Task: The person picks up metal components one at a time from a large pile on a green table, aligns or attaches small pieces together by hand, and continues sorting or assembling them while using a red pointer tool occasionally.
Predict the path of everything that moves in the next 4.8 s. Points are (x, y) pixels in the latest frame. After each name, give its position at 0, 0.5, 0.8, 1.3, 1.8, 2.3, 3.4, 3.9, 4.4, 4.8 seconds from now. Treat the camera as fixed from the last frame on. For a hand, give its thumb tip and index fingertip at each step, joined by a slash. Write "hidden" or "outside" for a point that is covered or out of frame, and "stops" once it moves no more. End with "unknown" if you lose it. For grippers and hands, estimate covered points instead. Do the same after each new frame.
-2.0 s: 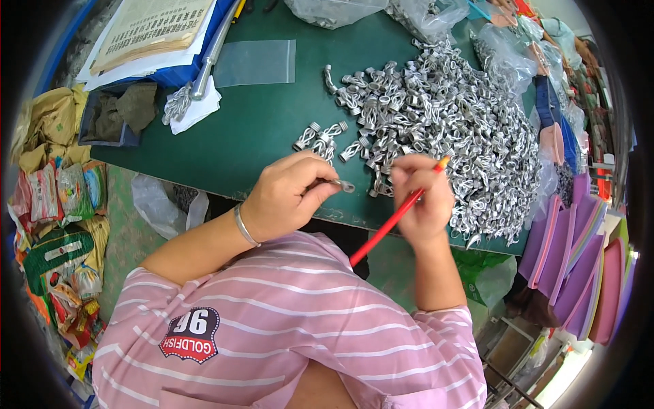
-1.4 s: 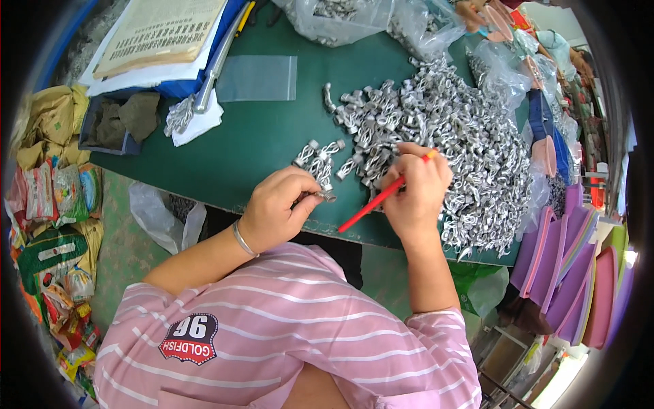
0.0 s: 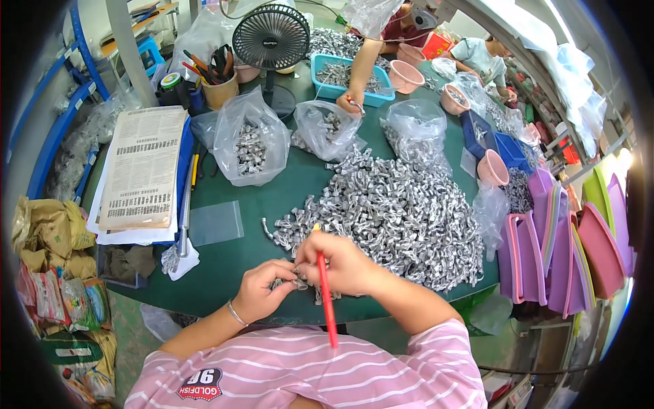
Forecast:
red pencil-like pointer tool: (325, 286) (360, 131) (359, 127) (361, 194) (347, 258) (340, 265) (335, 270) stops
small bunch of silver metal components: (283, 280) (265, 256) (257, 253) (258, 240) (272, 240) (272, 240) (271, 245) stops
silver twisted metal component: hidden (356, 107) (359, 107) (352, 153) (308, 230) (306, 231) (306, 239) stops
left hand: (292, 284)/(290, 277) (281, 262)/(273, 247) (277, 258)/(266, 248) (278, 239)/(279, 224) (298, 241)/(297, 227) (292, 240)/(292, 227) (294, 251)/(293, 235) (296, 256)/(291, 242) stops
right hand: (303, 270)/(318, 260) (360, 124)/(376, 119) (364, 114)/(375, 113) (349, 161)/(369, 155) (319, 231)/(337, 220) (318, 237)/(338, 229) (317, 246)/(338, 238) stops

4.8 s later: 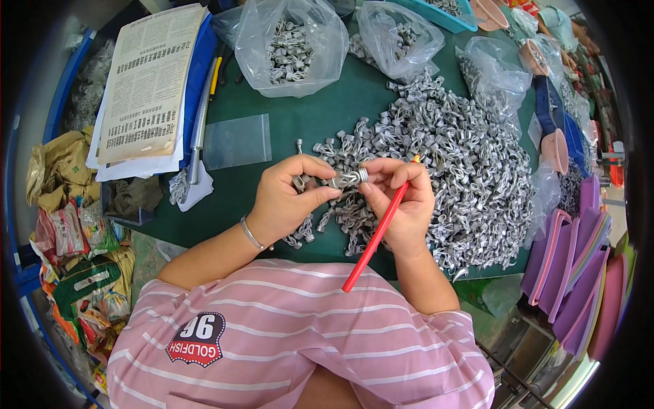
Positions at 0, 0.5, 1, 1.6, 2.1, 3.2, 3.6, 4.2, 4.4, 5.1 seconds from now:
red pencil-like pointer tool: (380, 227) (387, 227) (513, 132) (514, 42) (522, 140) (419, 216) (342, 261) (335, 262) (348, 262) (321, 269)
small bunch of silver metal components: (301, 182) (307, 180) (284, 172) (279, 169) (262, 180) (232, 213) (256, 222) (261, 226) (260, 227) (274, 227)
silver twisted metal component: (349, 179) (351, 182) (484, 101) hidden hidden hidden hidden hidden hidden hidden
left hand: (336, 193)/(331, 177) (333, 188)/(332, 171) (306, 171)/(302, 164) (294, 164)/(294, 148) (285, 171)/(284, 174) (243, 202)/(234, 189) (281, 224)/(243, 173) (285, 237)/(281, 218) (285, 237)/(281, 218) (297, 231)/(302, 210)
right hand: (365, 186)/(392, 182) (366, 187)/(395, 184) (495, 86)/(512, 94) (495, 19)/(483, 20) (463, 79)/(433, 94) (395, 184)/(397, 175) (317, 224)/(330, 220) (307, 231)/(331, 222) (312, 228)/(333, 220) (303, 236)/(331, 231)

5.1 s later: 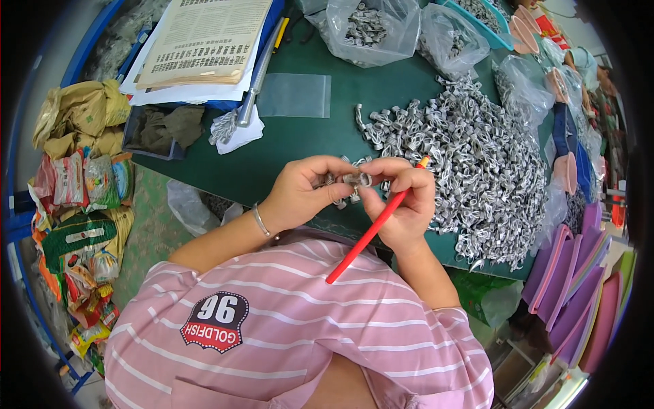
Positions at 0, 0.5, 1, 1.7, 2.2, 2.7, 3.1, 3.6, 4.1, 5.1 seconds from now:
red pencil-like pointer tool: (376, 223) (359, 205) (437, 166) (561, 89) (436, 177) (452, 265) (403, 268) (397, 248) (385, 237) (378, 277)
small bunch of silver metal components: (325, 181) (349, 164) (426, 128) hidden hidden hidden hidden hidden hidden hidden
silver twisted metal component: (356, 180) (361, 162) (434, 124) hidden hidden hidden hidden hidden hidden hidden
silver twisted metal component: hidden hidden hidden hidden hidden hidden hidden (387, 212) (387, 212) (367, 245)
left hand: (349, 187)/(356, 168) (341, 170)/(337, 105) (324, 166)/(312, 108) (286, 181)/(277, 148) (366, 173)/(376, 165) (344, 126)/(363, 106) (349, 157)/(355, 151) (351, 212)/(359, 203) (352, 215)/(360, 210) (359, 254)/(365, 241)
right hand: (361, 189)/(394, 184) (350, 172)/(373, 173) (440, 128)/(457, 136) (559, 85)/(556, 89) (435, 158)/(447, 152) (425, 230)/(437, 234) (379, 240)/(387, 240) (393, 218)/(410, 225) (391, 216)/(402, 220) (369, 249)/(390, 250)

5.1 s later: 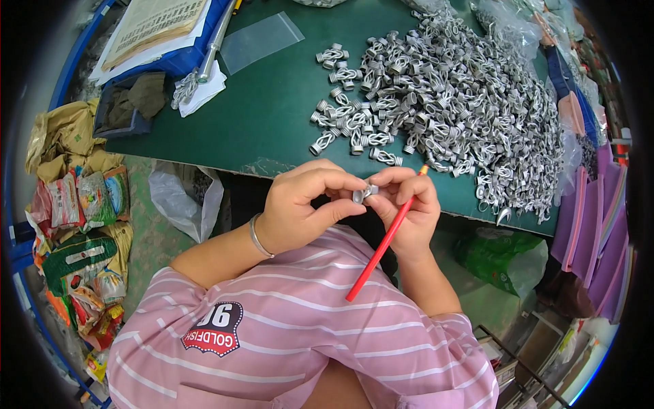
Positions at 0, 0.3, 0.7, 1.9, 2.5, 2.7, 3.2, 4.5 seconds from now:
red pencil-like pointer tool: (386, 237) (392, 242) (389, 248) (395, 225) (396, 236) (393, 240) (381, 252) (381, 226)
silver twisted metal component: (365, 193) (372, 192) (371, 196) (336, 181) (327, 188) (322, 180) (292, 212) hidden
silver twisted metal component: (385, 156) (385, 156) (385, 156) (376, 180) (367, 192) (370, 186) (304, 203) hidden
silver twisted metal component: (357, 142) (357, 142) (357, 142) (357, 142) (357, 142) (357, 142) (357, 142) (361, 183)
left hand: (356, 207)/(360, 185) (350, 192)/(356, 179) (351, 199)/(358, 187) (363, 185)/(366, 168) (360, 201)/(365, 182) (350, 188)/(358, 170) (295, 176)/(324, 173) (349, 195)/(349, 173)
right hand: (370, 201)/(397, 199) (375, 206)/(415, 202) (372, 207)/(412, 212) (385, 186)/(414, 199) (375, 196)/(402, 194) (374, 205)/(416, 199) (365, 207)/(397, 219) (372, 190)/(399, 191)

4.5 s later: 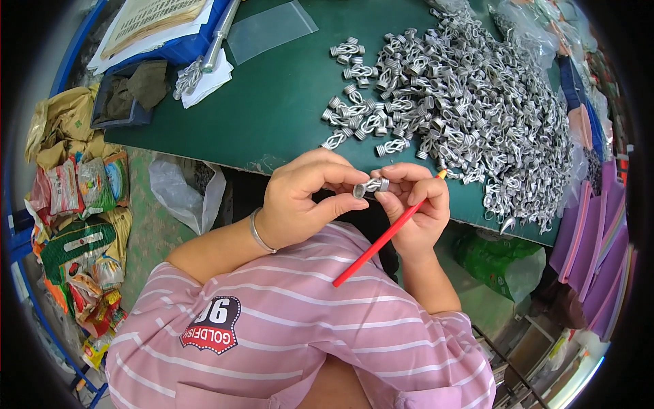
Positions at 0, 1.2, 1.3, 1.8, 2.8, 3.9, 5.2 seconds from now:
red pencil-like pointer tool: (388, 232) (420, 232) (419, 233) (389, 242) (359, 167) (387, 227) (416, 183)
silver twisted metal component: (371, 187) (327, 184) (327, 185) (329, 202) hidden hidden hidden
silver twisted metal component: (392, 147) (365, 183) (365, 182) (365, 202) hidden hidden hidden
silver twisted metal component: (336, 139) (336, 139) (336, 139) (336, 139) (336, 139) (368, 170) (324, 274)
silver twisted metal component: hidden hidden hidden hidden hidden (337, 134) (376, 148)
left hand: (359, 200)/(361, 177) (357, 196)/(356, 175) (356, 195)/(355, 176) (360, 217)/(365, 189) (173, 172)/(172, 169) (351, 180)/(357, 158) (347, 348)/(391, 295)
right hand: (381, 195)/(409, 197) (392, 174)/(413, 174) (391, 175)/(411, 175) (372, 204)/(401, 205) (360, 142)/(381, 138) (377, 186)/(414, 186) (391, 159)/(412, 171)

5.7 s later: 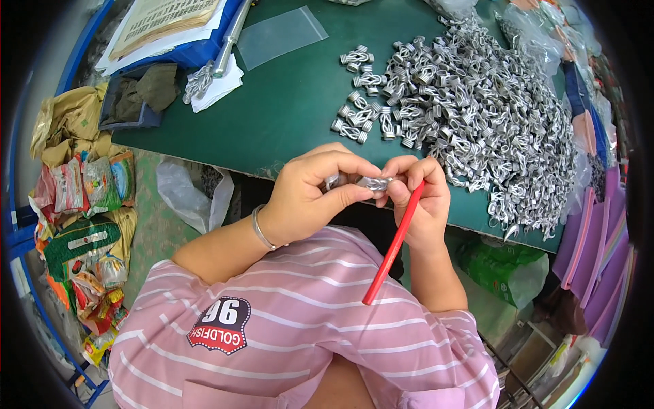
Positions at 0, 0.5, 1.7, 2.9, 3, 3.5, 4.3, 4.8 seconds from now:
red pencil-like pointer tool: (398, 237) (388, 242) (397, 233) (372, 154) (377, 159) (387, 219) (393, 192) (419, 226)
silver twisted metal component: (334, 182) (318, 175) hidden hidden hidden hidden hidden hidden
silver twisted metal component: (387, 124) (387, 124) (364, 179) hidden hidden hidden hidden hidden
silver twisted metal component: hidden hidden hidden hidden (372, 121) (371, 168) (322, 162) (336, 165)
silver twisted metal component: hidden hidden hidden hidden hidden (387, 133) (387, 133) (378, 162)
left hand: (367, 194)/(369, 168) (347, 179)/(356, 169) (352, 189)/(355, 168) (201, 167)/(203, 159) (241, 159)/(245, 151) (356, 176)/(360, 160) (324, 143)/(338, 129) (361, 177)/(363, 151)
right hand: (391, 184)/(411, 183) (372, 207)/(416, 211) (387, 175)/(408, 175) (386, 123)/(386, 113) (386, 126)/(388, 119) (380, 178)/(411, 179) (389, 157)/(413, 165) (404, 158)/(424, 168)

